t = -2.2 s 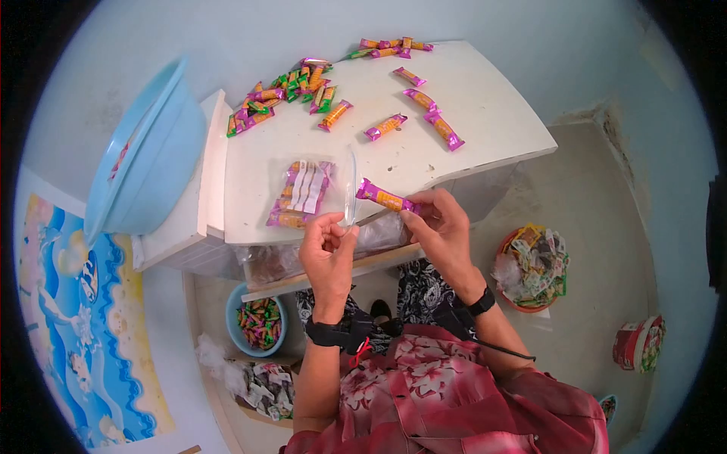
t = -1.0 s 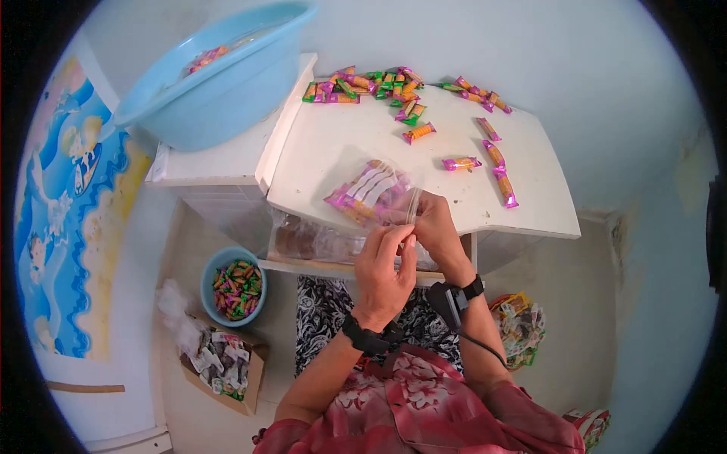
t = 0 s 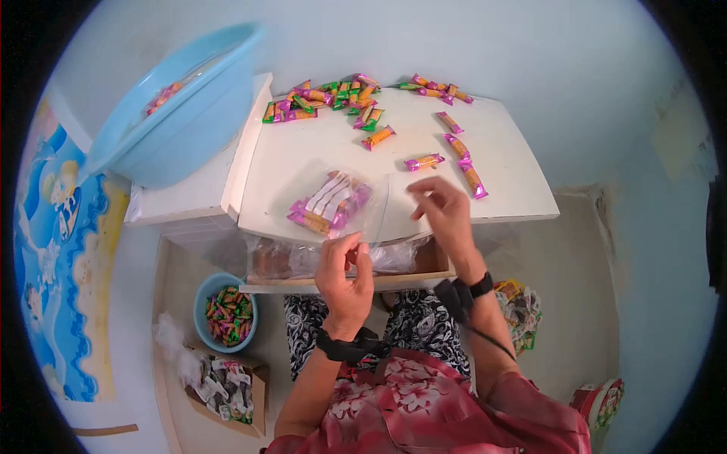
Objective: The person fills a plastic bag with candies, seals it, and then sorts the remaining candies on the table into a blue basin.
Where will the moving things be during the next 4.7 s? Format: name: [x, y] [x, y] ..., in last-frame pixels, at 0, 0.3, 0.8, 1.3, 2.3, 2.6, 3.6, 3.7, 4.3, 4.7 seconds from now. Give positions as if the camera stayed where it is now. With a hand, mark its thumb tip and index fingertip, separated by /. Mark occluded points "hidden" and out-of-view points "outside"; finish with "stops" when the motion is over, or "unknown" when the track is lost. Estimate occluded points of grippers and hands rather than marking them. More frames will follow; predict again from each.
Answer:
purple and orange wrapped candy: [425, 162] [424, 162] [423, 212] [354, 208] hidden hidden hidden hidden hidden hidden
purple and orange wrapped candy: [474, 179] [474, 179] [474, 179] [474, 179] [474, 179] [474, 179] [375, 213] [366, 209] hidden hidden
left hand: [364, 248]/[359, 236] [367, 248]/[361, 234] [366, 243]/[358, 228] [371, 239]/[364, 225] [363, 243]/[355, 227] [365, 243]/[358, 226] [374, 230]/[371, 225] [375, 230]/[372, 226] [368, 235]/[365, 229] [372, 233]/[367, 227]
right hand: [415, 198]/[411, 191] [443, 163]/[434, 146] [439, 228]/[444, 221] [370, 224]/[377, 213] [371, 227]/[365, 214] [452, 201]/[458, 195] [390, 228]/[397, 220] [380, 221]/[386, 213] [366, 210]/[363, 199] [449, 177]/[454, 167]

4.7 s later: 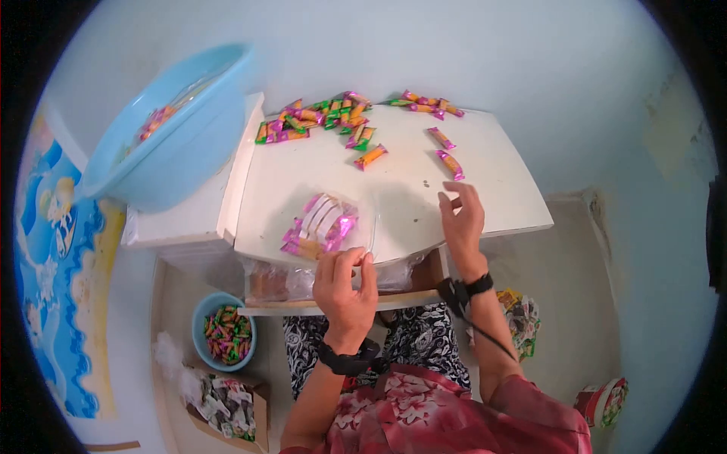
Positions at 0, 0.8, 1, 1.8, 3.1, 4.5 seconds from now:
purple and orange wrapped candy: [451, 163] [425, 218] [395, 235] hidden hidden hidden
purple and orange wrapped candy: [371, 157] [371, 157] [371, 157] [371, 157] [401, 182] hidden
left hand: [367, 257]/[362, 251] [365, 248]/[362, 240] [368, 244]/[364, 238] [368, 248]/[365, 240] [316, 231]/[310, 229] [333, 244]/[326, 238]
right hand: [442, 196]/[447, 186] [437, 229]/[440, 223] [410, 249]/[417, 237] [358, 235]/[350, 212] [412, 200]/[415, 191] [332, 247]/[332, 235]

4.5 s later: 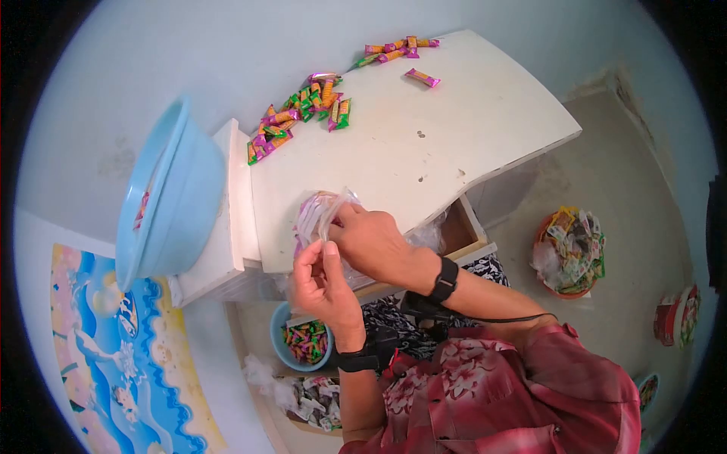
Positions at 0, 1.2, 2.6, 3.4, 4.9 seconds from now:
clear zip bag of purple candies: [323, 218] [323, 226] [340, 205] [340, 195] [340, 197]
left hand: [327, 247]/[321, 242] [335, 264]/[327, 242] [344, 243]/[309, 189] [349, 230]/[335, 205] [357, 224]/[338, 196]
right hand: [337, 244]/[332, 232] [380, 198]/[358, 195] [362, 161]/[347, 176] [366, 222]/[359, 184] [365, 217]/[357, 182]

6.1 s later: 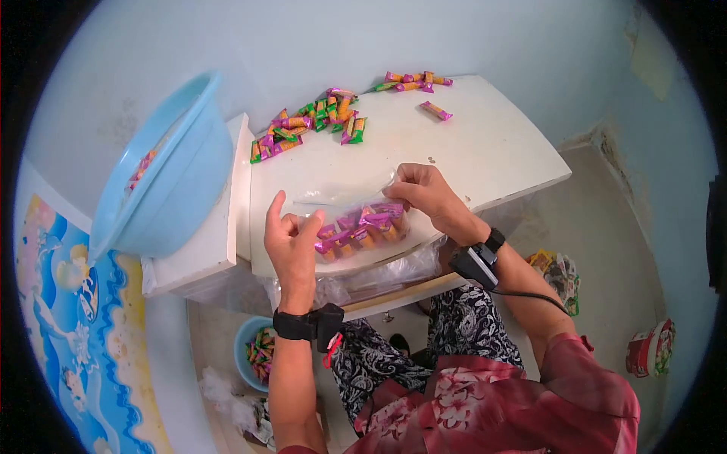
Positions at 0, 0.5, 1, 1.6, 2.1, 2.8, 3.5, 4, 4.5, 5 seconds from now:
clear zip bag of purple candies: [354, 221] [370, 216] [364, 231] [102, 165] [103, 201] [124, 215] hidden hidden hidden hidden
crumpled clear plastic bag: hidden hidden hidden hidden hidden hidden [312, 289] [299, 289] [282, 309] [281, 301]
left hand: [319, 214]/[291, 194] [383, 228]/[370, 180] [378, 237]/[354, 216] [95, 136]/[107, 141] [102, 186]/[87, 205] [83, 200]/[77, 199] [303, 313]/[297, 302] [328, 291]/[314, 290] [257, 320]/[263, 305] [303, 308]/[300, 307]
right hand: [386, 190]/[388, 194] [390, 198]/[383, 202] [401, 192]/[392, 192] [401, 197]/[396, 200] [401, 199]/[397, 200] [402, 200]/[397, 203] [429, 200]/[424, 192] [424, 207]/[419, 199] stops

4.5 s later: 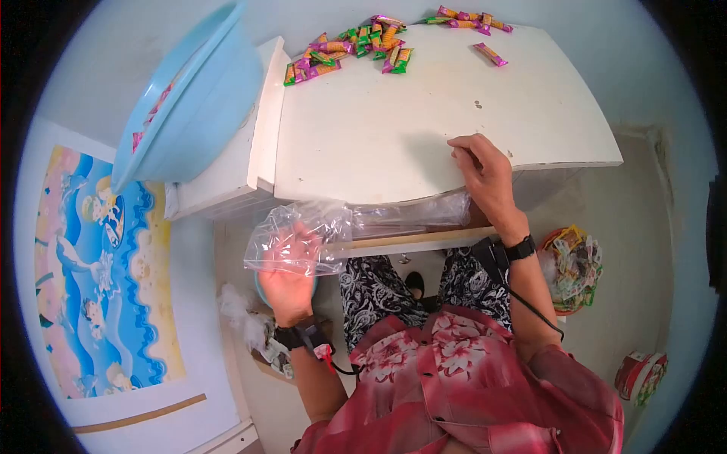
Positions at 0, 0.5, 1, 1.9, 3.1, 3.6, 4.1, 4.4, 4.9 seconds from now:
crumpled clear plastic bag: [298, 238] [297, 230] [318, 216] [304, 224] stops
empty clear zip bag: hidden hidden hidden [367, 222] [385, 225] [383, 235] [393, 225] [398, 222] [380, 241]
left hand: [271, 247]/[278, 233] [319, 239]/[315, 238] [337, 224]/[339, 213] [314, 231]/[323, 233] [327, 248]/[333, 237] [354, 253]/[361, 233] [354, 245]/[355, 247] [334, 258]/[345, 253] [333, 229]/[347, 228]
right hand: [458, 153]/[454, 145] [456, 155]/[451, 146] [459, 158]/[453, 149] [456, 159]/[450, 150] [433, 202]/[423, 211] [426, 210]/[421, 221] [439, 197]/[436, 207] [448, 192]/[441, 201] [415, 233]/[416, 227]

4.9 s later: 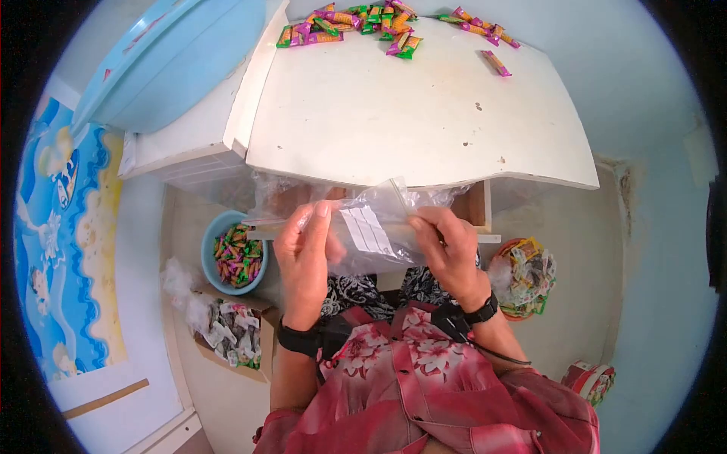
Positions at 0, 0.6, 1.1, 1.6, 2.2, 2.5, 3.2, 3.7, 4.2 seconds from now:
empty clear zip bag: [373, 227] [377, 200] [369, 210] [393, 242] [383, 208] [333, 137] [321, 115] stops
handful of green and purple candies: [393, 28] [393, 28] [393, 28] [393, 28] [393, 28] [393, 28] [393, 28] [393, 26] [440, 80]
left hand: [321, 207]/[335, 208] [349, 222]/[346, 217] [383, 236]/[386, 239] [380, 250]/[375, 251] [356, 235]/[336, 223] [323, 145]/[306, 136] [321, 122]/[311, 111] stops
right hand: [411, 223]/[415, 216] [428, 201]/[429, 200] [407, 249]/[406, 225] [419, 237]/[414, 241] [427, 196]/[424, 205] [414, 159]/[409, 155] [417, 34]/[416, 5] [360, 20]/[367, 10] [431, 88]/[415, 59]

